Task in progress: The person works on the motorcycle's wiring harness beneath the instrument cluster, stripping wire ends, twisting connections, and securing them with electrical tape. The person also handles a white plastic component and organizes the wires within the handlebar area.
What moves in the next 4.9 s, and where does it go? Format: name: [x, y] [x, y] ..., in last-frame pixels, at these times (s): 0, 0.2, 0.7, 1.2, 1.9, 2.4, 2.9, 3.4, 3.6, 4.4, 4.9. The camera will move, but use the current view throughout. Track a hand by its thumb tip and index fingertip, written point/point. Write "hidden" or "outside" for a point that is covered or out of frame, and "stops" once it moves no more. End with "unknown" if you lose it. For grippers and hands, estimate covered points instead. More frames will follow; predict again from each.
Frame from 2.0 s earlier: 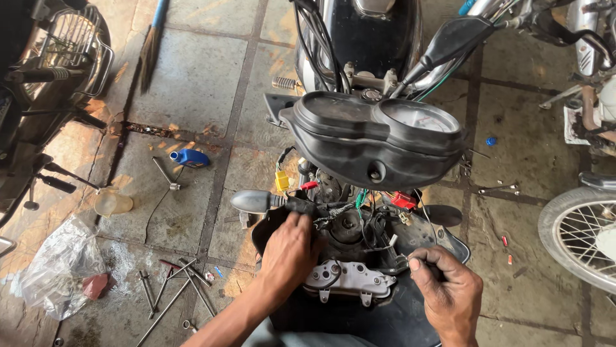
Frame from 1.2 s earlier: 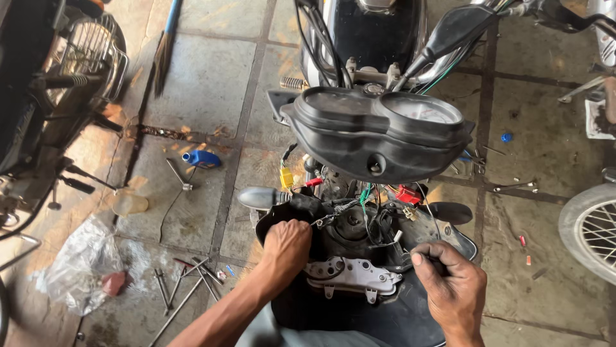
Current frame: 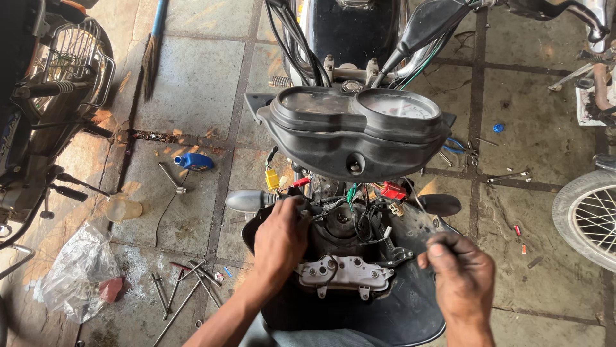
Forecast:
small white plastic connector: [387, 232] [387, 232] [364, 243] [335, 257] [334, 229] [344, 254] [348, 267] [348, 270] [348, 268] [349, 265] [348, 261]
thin grey wire: [422, 207] [431, 206] [418, 213] [395, 217] [396, 206] [394, 212] [387, 221] [383, 221] [383, 220] [385, 216] [384, 214]
left hand: [307, 218]/[300, 203] [355, 243]/[353, 225] [357, 272]/[361, 262] [325, 270]/[334, 259] [313, 244]/[330, 225] [332, 266]/[336, 253] [331, 276]/[338, 262] [329, 278]/[336, 264] [329, 277]/[336, 263] [331, 277]/[337, 261] [328, 274]/[335, 257]
right hand: [437, 249]/[434, 241] [450, 241]/[445, 235] [414, 252]/[412, 247] [372, 272]/[375, 268] [377, 250]/[374, 242] [364, 265]/[366, 259] [357, 277]/[362, 276] [352, 275]/[355, 275] [351, 272]/[355, 271] [354, 266]/[354, 262] [350, 262]/[351, 259]

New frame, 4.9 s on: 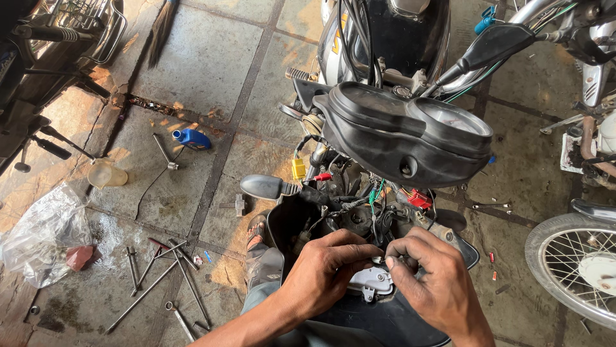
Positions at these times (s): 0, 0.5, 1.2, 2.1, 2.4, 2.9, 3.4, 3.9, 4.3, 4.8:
small white plastic connector: [377, 260] [378, 255] [375, 250] hidden hidden [376, 213] [375, 212] [358, 218] [359, 221] [359, 227]
thin grey wire: [433, 220] [433, 217] [434, 216] [388, 206] [386, 197] [409, 207] [425, 213] stops
left hand: [370, 269]/[379, 253] [370, 262]/[378, 246] [371, 261]/[377, 244] [355, 227]/[349, 225] [357, 211]/[353, 209] [318, 211]/[315, 214] [346, 214]/[342, 205] [349, 223]/[357, 208] [344, 222]/[357, 210] [344, 227]/[358, 216]
right hand: [392, 261]/[391, 258] [392, 267]/[394, 251] [390, 255]/[395, 248] [354, 239]/[364, 222] [360, 222]/[364, 212] [382, 220]/[386, 211] [382, 220]/[383, 212] [368, 227]/[370, 220] [365, 230]/[365, 224] [366, 237]/[372, 219]

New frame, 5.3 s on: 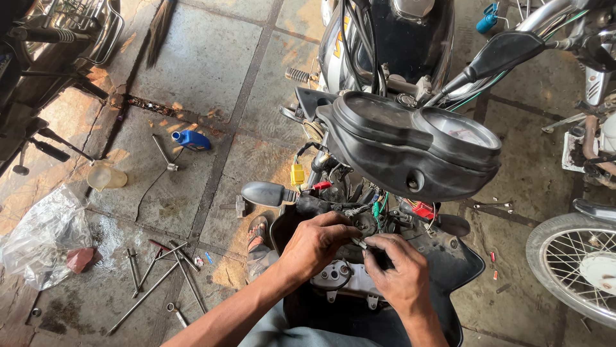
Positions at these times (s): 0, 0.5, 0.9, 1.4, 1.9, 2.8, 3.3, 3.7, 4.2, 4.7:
small white plastic connector: [361, 244] [363, 242] [371, 236] [370, 231] [367, 231] [362, 238] [361, 245] [362, 249] [359, 255] [359, 263]
thin grey wire: [428, 229] [417, 236] [423, 232] [417, 224] [424, 227] [388, 243] [403, 240] [404, 240] [405, 238] [401, 240]
left hand: [345, 240]/[359, 232] [345, 241]/[358, 231] [346, 236]/[353, 225] [351, 231]/[356, 219] [352, 232]/[359, 220] [347, 240]/[360, 230] [348, 243]/[358, 233] [351, 248]/[365, 238] [350, 255]/[362, 243] [345, 265]/[361, 255]
right hand: [366, 251]/[371, 237] [365, 250]/[368, 241] [375, 242]/[376, 233] [376, 236]/[369, 235] [371, 240]/[370, 234] [370, 248]/[379, 225] [373, 253]/[362, 260] [369, 253]/[363, 265] [366, 259]/[365, 274] [371, 269]/[361, 276]

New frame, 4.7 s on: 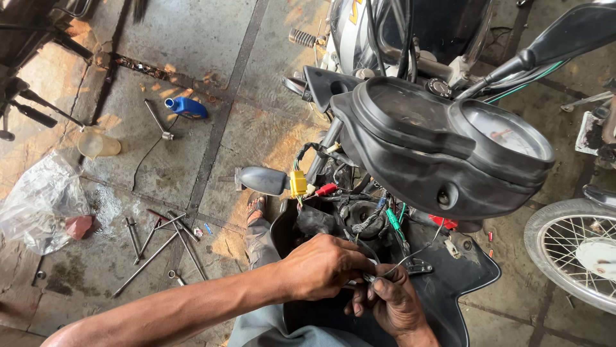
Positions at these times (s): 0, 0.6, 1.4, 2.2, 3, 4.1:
small white plastic connector: [369, 277] [379, 230] [384, 237] [375, 260] hidden hidden
thin grey wire: [416, 253] [430, 245] [450, 235] [436, 245] [426, 240] [415, 245]
left hand: [354, 282]/[372, 271] [369, 227]/[372, 231] [373, 242]/[372, 231] [364, 263]/[371, 254] [358, 269]/[369, 260] [368, 260]/[365, 249]
right hand: [381, 283]/[369, 288] [405, 260]/[415, 236] [389, 242]/[386, 238] [378, 267]/[383, 260] [374, 273]/[376, 260] [411, 262]/[412, 247]

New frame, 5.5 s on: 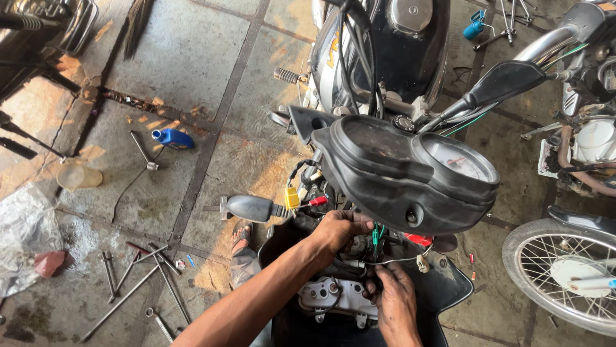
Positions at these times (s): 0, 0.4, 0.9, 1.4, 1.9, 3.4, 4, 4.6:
small white plastic connector: hidden hidden hidden [354, 267] [353, 271] [342, 271] [333, 245] hidden
thin grey wire: [399, 259] [398, 259] [395, 257] [395, 257] [378, 263] [364, 266] [372, 253] hidden
yellow wiring connector: [292, 198] [292, 198] [292, 198] [292, 198] [292, 198] [292, 198] [292, 198] [281, 182]
left hand: [372, 225]/[372, 227] [371, 224]/[371, 227] [353, 236]/[347, 228] [345, 253]/[348, 264] [344, 252]/[354, 260] [343, 254]/[350, 266] [341, 252]/[343, 255] [295, 214]/[296, 210]
right hand: [379, 266]/[373, 262] [380, 269]/[374, 263] [374, 275]/[382, 264] [361, 272]/[368, 266] [359, 281]/[346, 286] [342, 275]/[344, 251] [349, 287]/[363, 252] [371, 326]/[379, 296]

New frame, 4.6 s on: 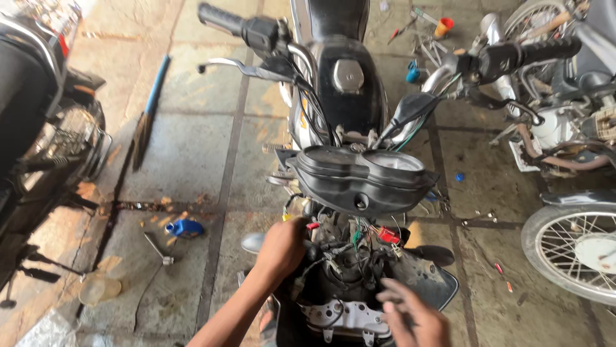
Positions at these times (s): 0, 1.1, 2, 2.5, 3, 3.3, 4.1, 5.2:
yellow wiring connector: [287, 218] [289, 233] [286, 239] [295, 240] [300, 235] hidden hidden hidden
small red wiring connector: [313, 226] [313, 226] [313, 226] [313, 226] [313, 226] [313, 226] [313, 226] [304, 207]
left hand: [303, 233]/[303, 231] [296, 240]/[300, 225] [292, 241]/[292, 228] [304, 242]/[306, 230] [310, 231]/[311, 223] [309, 232]/[310, 226] [304, 221]/[310, 208] [307, 209]/[307, 215]
right hand: [390, 306]/[390, 282] [305, 201]/[305, 210] [300, 196]/[310, 190] [327, 213]/[319, 208] [329, 217]/[324, 213] [324, 218]/[321, 214] [326, 236]/[334, 206] [408, 288]/[409, 275]

